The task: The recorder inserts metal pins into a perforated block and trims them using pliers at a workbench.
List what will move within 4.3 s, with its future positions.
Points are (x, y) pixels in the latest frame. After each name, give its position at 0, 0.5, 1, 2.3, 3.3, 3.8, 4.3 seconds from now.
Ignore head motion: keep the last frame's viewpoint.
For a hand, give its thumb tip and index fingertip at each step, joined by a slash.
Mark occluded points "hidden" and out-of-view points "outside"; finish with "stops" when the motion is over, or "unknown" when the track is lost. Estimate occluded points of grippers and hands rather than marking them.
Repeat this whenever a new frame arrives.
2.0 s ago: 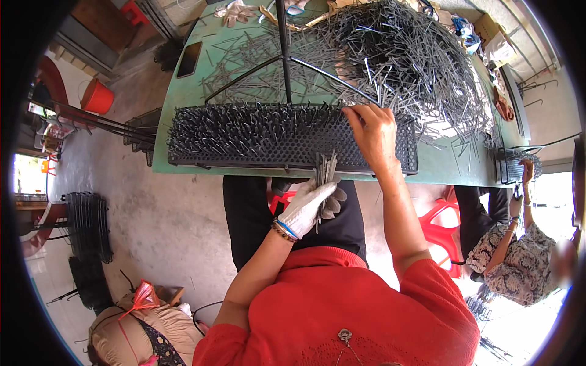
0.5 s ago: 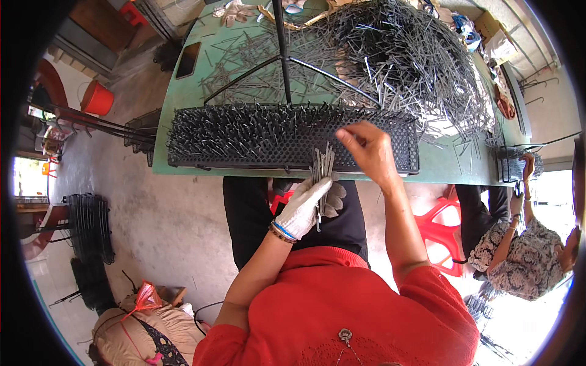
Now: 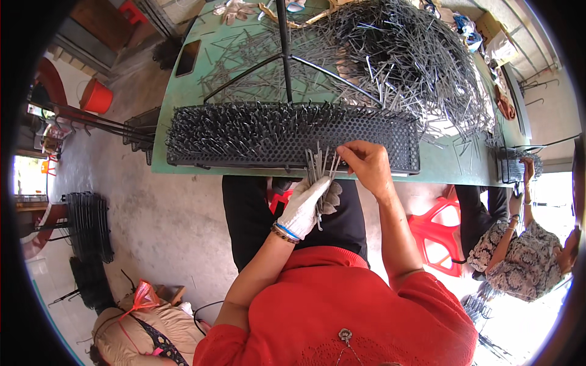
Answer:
thin gray metal pin: (336, 163) (351, 110) (333, 110) hidden hidden hidden hidden
right hand: (341, 150)/(341, 151) (357, 104)/(359, 100) (338, 111)/(341, 105) (355, 103)/(359, 94) (342, 114)/(345, 108) (345, 111)/(348, 108) (341, 115)/(343, 109)

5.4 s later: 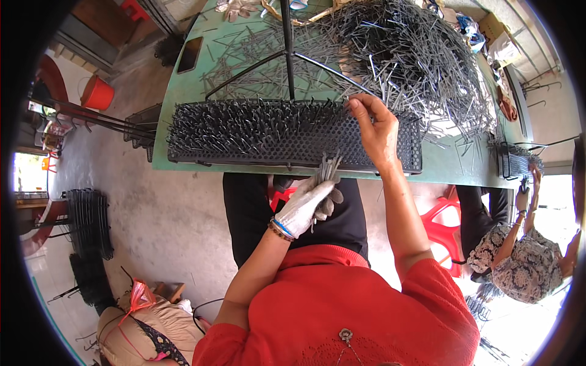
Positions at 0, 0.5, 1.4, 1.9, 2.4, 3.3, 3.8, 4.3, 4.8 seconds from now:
bundle of gray metal pins: (325, 177) (316, 173) (315, 175) stops
thin gray metal pin: hidden hidden hidden hidden hidden (331, 148) (332, 115) (321, 117) hidden
left hand: (328, 184)/(336, 184) (323, 177)/(327, 179) (323, 179)/(326, 182) (322, 179)/(324, 180) (324, 180)/(326, 180) (318, 181)/(325, 180) (321, 182)/(326, 184) (320, 181)/(326, 183) (316, 179)/(323, 184)
right hand: (354, 103)/(352, 99) (336, 145)/(335, 142) (346, 112)/(347, 104) (331, 119)/(331, 110) (330, 119)/(330, 113) (343, 128)/(343, 123) (338, 115)/(342, 108) (326, 120)/(328, 112) (327, 126)/(330, 117)

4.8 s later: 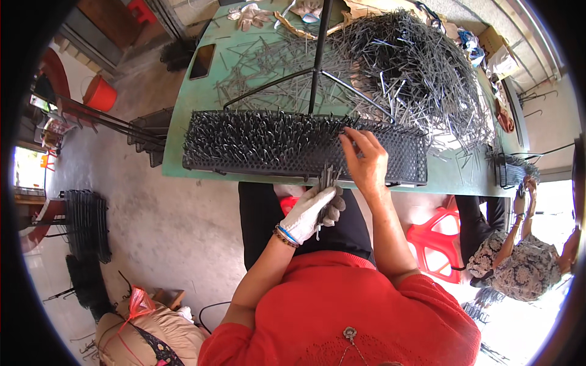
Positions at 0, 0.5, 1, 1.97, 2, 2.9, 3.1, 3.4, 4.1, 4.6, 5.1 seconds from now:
thin gray metal pin: hidden hidden hidden hidden hidden hidden hidden hidden (332, 180) (348, 129) (345, 131)
left hand: (331, 190)/(338, 194) (334, 199)/(342, 199) (324, 197)/(330, 196) (323, 196)/(332, 196) (322, 195)/(332, 196) (323, 187)/(332, 185) (325, 190)/(334, 190) (317, 188)/(326, 187) (326, 192)/(335, 193) stops
right hand: (344, 140)/(347, 132) (343, 166)/(341, 172) (341, 134)/(344, 123) (327, 138)/(330, 129) (326, 139)/(329, 129) (332, 238)/(328, 234) (350, 204)/(349, 198) (332, 222)/(322, 215) (336, 179)/(335, 175) (352, 134)/(353, 125) (349, 133)/(350, 125)

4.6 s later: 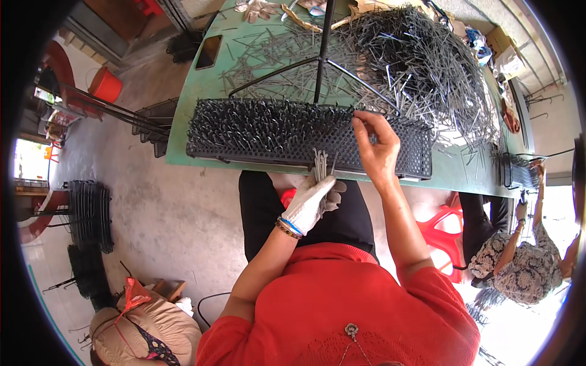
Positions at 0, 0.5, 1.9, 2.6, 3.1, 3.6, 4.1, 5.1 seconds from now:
right hand: (357, 124)/(357, 115) (353, 123)/(354, 116) (339, 125)/(340, 113) (334, 125)/(334, 117) (323, 135)/(322, 127) (329, 150)/(329, 149) (337, 120)/(342, 113) (329, 128)/(333, 124)

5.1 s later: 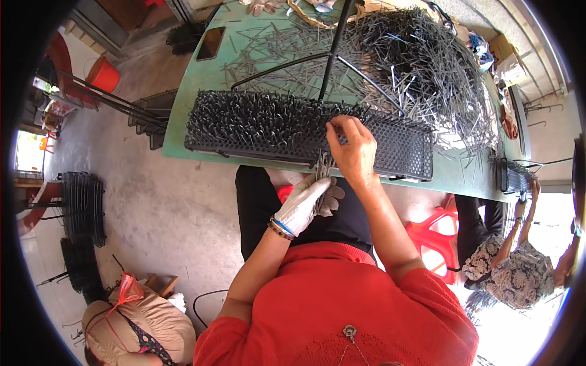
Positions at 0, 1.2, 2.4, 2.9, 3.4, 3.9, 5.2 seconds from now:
thin gray metal pin: hidden hidden (337, 148) (320, 112) (314, 120) hidden hidden
right hand: (333, 125)/(338, 121) (344, 124)/(348, 117) (340, 130)/(339, 128) (323, 116)/(326, 108) (319, 125)/(319, 116) (317, 131)/(316, 120) (333, 119)/(335, 115)

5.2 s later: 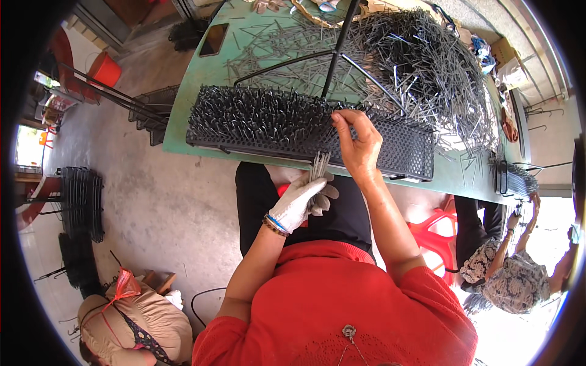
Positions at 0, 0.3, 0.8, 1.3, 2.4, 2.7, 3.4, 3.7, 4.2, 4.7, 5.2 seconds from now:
thin gray metal pin: hidden hidden hidden (324, 161) (338, 124) (337, 127) hidden hidden hidden hidden hidden
thin gray metal pin: hidden hidden hidden hidden hidden hidden (327, 161) (344, 143) (342, 126) (334, 127) hidden
right hand: (335, 117)/(338, 113) (328, 121)/(331, 116) (326, 130)/(328, 122) (330, 146)/(332, 143) (345, 118)/(349, 114) (349, 118)/(352, 114) (331, 146)/(335, 142) (348, 128)/(349, 131) (353, 120)/(355, 117) (339, 127)/(341, 123) (337, 131)/(341, 128)

